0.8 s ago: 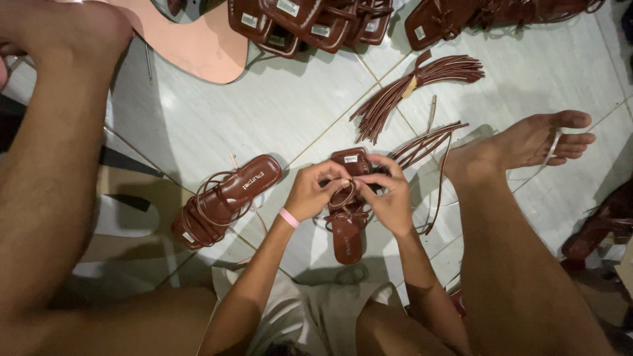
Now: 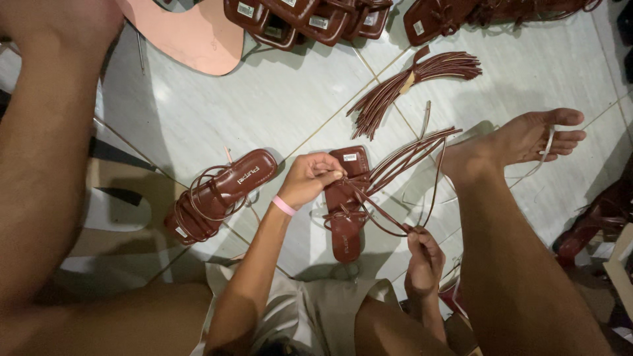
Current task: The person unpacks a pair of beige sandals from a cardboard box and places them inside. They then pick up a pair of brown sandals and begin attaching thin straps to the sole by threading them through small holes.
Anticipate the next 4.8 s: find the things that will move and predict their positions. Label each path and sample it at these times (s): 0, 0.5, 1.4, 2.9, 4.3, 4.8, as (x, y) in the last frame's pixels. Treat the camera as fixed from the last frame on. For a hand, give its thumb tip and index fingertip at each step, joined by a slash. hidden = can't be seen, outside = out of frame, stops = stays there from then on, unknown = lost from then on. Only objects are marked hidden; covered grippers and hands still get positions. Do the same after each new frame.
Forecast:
thin brown strap: (388, 220) (380, 195) (376, 197) (380, 204) (364, 204) (358, 203)
left hand: (339, 175)/(340, 173) (345, 187)/(346, 168) (344, 182)/(350, 169) (345, 194)/(349, 174) (343, 191)/(349, 180) (346, 195)/(353, 180)
right hand: (411, 235)/(407, 236) (420, 218)/(401, 194) (368, 194)/(359, 190) (383, 204)/(376, 191) (367, 194)/(365, 187) (360, 189)/(359, 179)

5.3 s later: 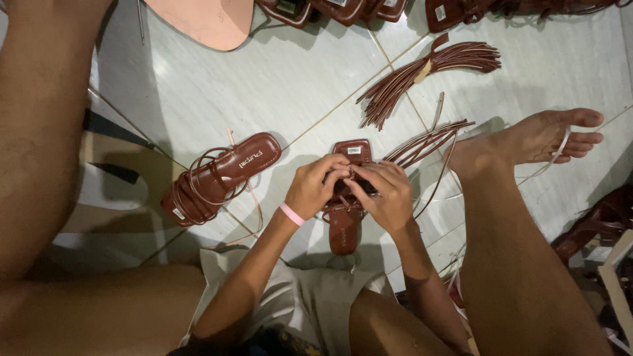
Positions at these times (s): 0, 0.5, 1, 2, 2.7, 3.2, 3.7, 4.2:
brown strappy sandal: (347, 198) (347, 197) (346, 198) (345, 198) (346, 199) (342, 201) (339, 201) (333, 204)
thin brown strap: (351, 178) (342, 177) (354, 183) (351, 185) (355, 190) (361, 196) stops
left hand: (340, 169)/(342, 159) (316, 190)/(321, 175) (341, 199)/(343, 194) (338, 186)/(341, 182) (342, 181)/(342, 179) (348, 187)/(346, 171) (341, 182)/(352, 169) (341, 189)/(356, 178)
right hand: (348, 183)/(354, 166) (353, 181)/(360, 164) (354, 184)/(356, 168) (352, 182)/(356, 171) (362, 184)/(360, 173) (358, 181)/(358, 173) stops

